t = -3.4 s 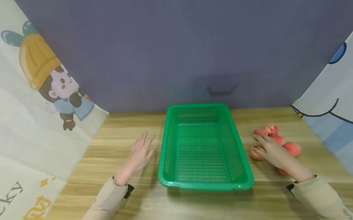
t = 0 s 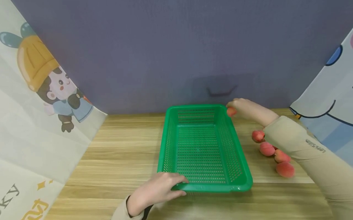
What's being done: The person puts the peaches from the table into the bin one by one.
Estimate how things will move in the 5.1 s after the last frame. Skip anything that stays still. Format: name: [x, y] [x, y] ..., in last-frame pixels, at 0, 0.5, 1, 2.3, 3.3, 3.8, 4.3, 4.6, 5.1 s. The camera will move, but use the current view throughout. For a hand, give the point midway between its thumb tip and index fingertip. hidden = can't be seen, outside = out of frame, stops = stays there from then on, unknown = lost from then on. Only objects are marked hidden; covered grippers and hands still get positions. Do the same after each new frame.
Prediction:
small pale orange-pink peach: [232, 111] [206, 105] [187, 109] [178, 122] [178, 127] stops
right hand: [233, 113] [206, 104] [188, 109] [178, 121] [178, 128] [178, 127] [180, 124] [184, 125] [190, 125]

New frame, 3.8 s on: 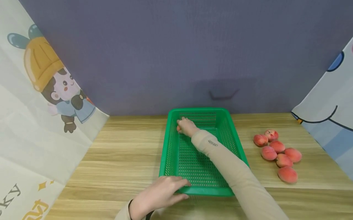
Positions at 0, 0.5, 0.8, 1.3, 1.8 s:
right hand: [180, 130] [182, 127] [186, 128] [193, 128] [209, 121]

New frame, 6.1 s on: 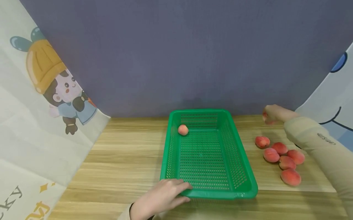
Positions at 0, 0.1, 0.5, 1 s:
red and cream mottled peach: hidden hidden [258, 110] [247, 107]

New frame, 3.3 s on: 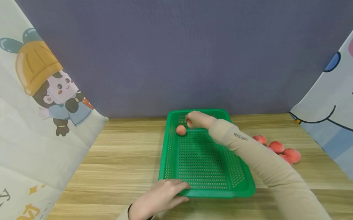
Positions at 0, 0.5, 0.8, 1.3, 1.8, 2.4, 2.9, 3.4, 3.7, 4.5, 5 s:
red and cream mottled peach: [190, 123] [181, 134] [179, 137] [173, 146] [171, 149] [172, 149] [172, 149] [172, 150] [174, 151] stops
left hand: [191, 199] [183, 208] [182, 209] [173, 218] [173, 217] [173, 217] [174, 216] [174, 215] [174, 215] [174, 216] [170, 218]
right hand: [194, 123] [186, 133] [182, 137] [177, 145] [175, 148] [174, 151] [174, 152] [173, 155] [172, 152] [173, 151] [175, 148]

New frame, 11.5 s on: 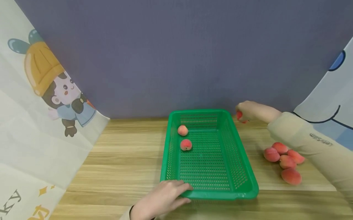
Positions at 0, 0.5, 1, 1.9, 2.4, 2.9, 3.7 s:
deep red peach: [241, 116] [215, 118] [197, 126] [184, 143] [183, 149] [183, 153] [181, 156]
right hand: [242, 119] [216, 120] [200, 129] [185, 147] [184, 154] [184, 157] [184, 160]

